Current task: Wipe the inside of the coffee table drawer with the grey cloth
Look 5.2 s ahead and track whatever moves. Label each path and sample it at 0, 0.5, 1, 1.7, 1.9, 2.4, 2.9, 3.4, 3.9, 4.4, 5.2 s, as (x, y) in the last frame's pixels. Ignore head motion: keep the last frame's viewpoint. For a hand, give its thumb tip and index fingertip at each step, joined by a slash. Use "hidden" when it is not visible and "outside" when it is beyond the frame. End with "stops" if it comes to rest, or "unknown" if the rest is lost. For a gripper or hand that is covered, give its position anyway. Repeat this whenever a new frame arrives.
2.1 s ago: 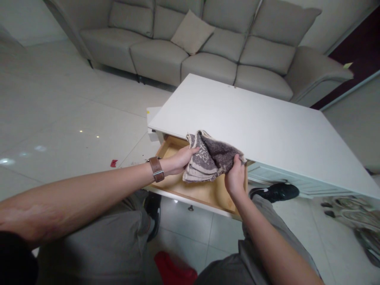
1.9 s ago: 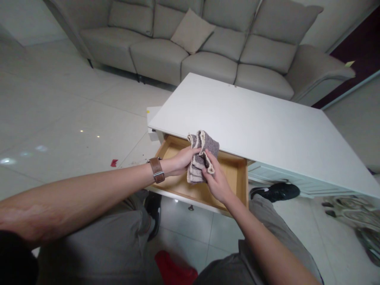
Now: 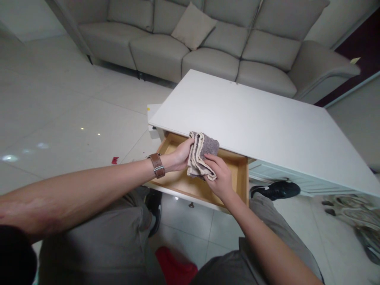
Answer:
grey patterned cloth: (202, 154) (207, 157) (209, 161) (206, 160) (208, 160) (215, 158) (206, 155) (215, 158) (212, 160) (208, 162) (213, 160)
left hand: (201, 143)/(210, 143) (202, 157)/(207, 151) (203, 165)/(211, 155) (206, 161)/(211, 155) (204, 158)/(210, 153) (204, 162)/(213, 152) (207, 154)/(209, 152) (217, 176)/(224, 172) (210, 146)/(211, 147) (209, 143)/(207, 142) (198, 165)/(196, 158)
right hand: (203, 171)/(199, 163) (214, 162)/(209, 160) (219, 158)/(219, 162) (210, 172)/(205, 166) (212, 172)/(204, 164) (230, 155)/(228, 153) (200, 175)/(199, 157) (218, 156)/(209, 157) (223, 158)/(217, 155) (219, 155)/(217, 151) (221, 156)/(222, 152)

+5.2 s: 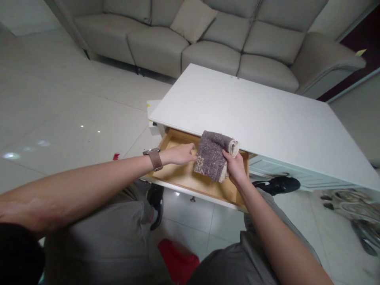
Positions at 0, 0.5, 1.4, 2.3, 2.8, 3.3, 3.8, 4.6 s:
grey patterned cloth: (214, 155) (203, 155) (179, 149) (224, 162) (224, 171) (221, 181) (178, 164) (177, 150)
left hand: (199, 159)/(198, 153) (204, 147)/(204, 143) (182, 162)/(184, 147) (233, 179)/(230, 158) (231, 184)/(232, 168) (222, 198)/(229, 176) (173, 178)/(187, 159) (173, 160)/(184, 143)
right hand: (222, 151)/(223, 147) (215, 151)/(214, 150) (201, 202)/(204, 194) (202, 201)/(197, 198) (201, 201)/(196, 197) (203, 201)/(196, 198) (202, 198)/(196, 193) (201, 199)/(197, 194)

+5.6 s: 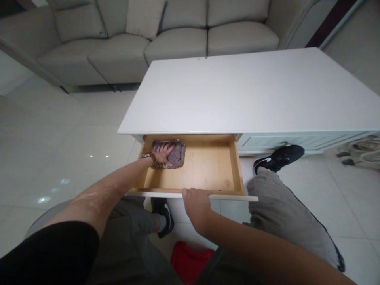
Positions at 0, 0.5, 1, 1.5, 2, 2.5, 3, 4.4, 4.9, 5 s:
grey patterned cloth: (169, 154) (204, 154) (218, 159) (219, 173) (191, 169) (163, 169) (164, 157) (219, 157) (220, 174) (219, 173)
left hand: (172, 167)/(174, 145) (211, 165)/(209, 144) (227, 170)/(224, 150) (224, 187)/(226, 165) (193, 184)/(198, 161) (162, 184)/(169, 161) (163, 167)/(169, 148) (227, 168)/(225, 148) (227, 190)/(227, 167) (225, 188)/(226, 165)
right hand: (191, 198)/(187, 195) (192, 199)/(189, 193) (190, 197)/(187, 195) (192, 205)/(190, 197) (190, 199)/(186, 193) (191, 198)/(186, 193) (191, 197)/(188, 193) (194, 200)/(193, 193) (193, 206)/(191, 196) (193, 202)/(191, 194)

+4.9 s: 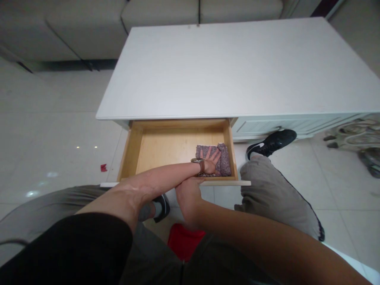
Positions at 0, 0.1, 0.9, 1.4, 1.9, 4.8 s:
grey patterned cloth: (214, 160) (212, 159) (154, 158) (154, 148) (157, 143) hidden
left hand: (220, 175)/(221, 153) (218, 173)/(219, 152) (155, 172)/(160, 152) (158, 158)/(158, 139) (164, 152)/(161, 134) unknown
right hand: (186, 192)/(183, 183) (186, 189)/(184, 181) (184, 185)/(181, 180) stops

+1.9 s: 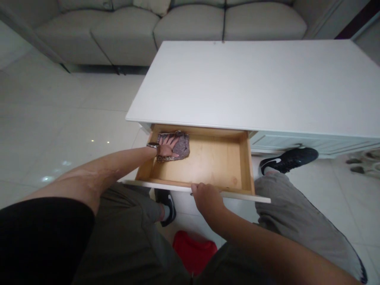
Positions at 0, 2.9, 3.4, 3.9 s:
grey patterned cloth: (173, 146) hidden (143, 143) (153, 139)

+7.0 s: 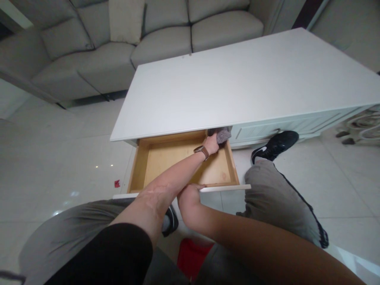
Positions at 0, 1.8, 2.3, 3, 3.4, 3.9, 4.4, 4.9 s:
grey patterned cloth: (220, 136) (228, 166) (212, 161) (187, 155) (210, 150) (217, 160) (221, 175) (192, 174)
left hand: (219, 144)/(219, 130) (220, 175)/(233, 159) (210, 164)/(219, 150) (190, 169)/(196, 152) (216, 162)/(218, 148) (218, 166)/(224, 164) (212, 181)/(229, 184) (188, 176)/(198, 179)

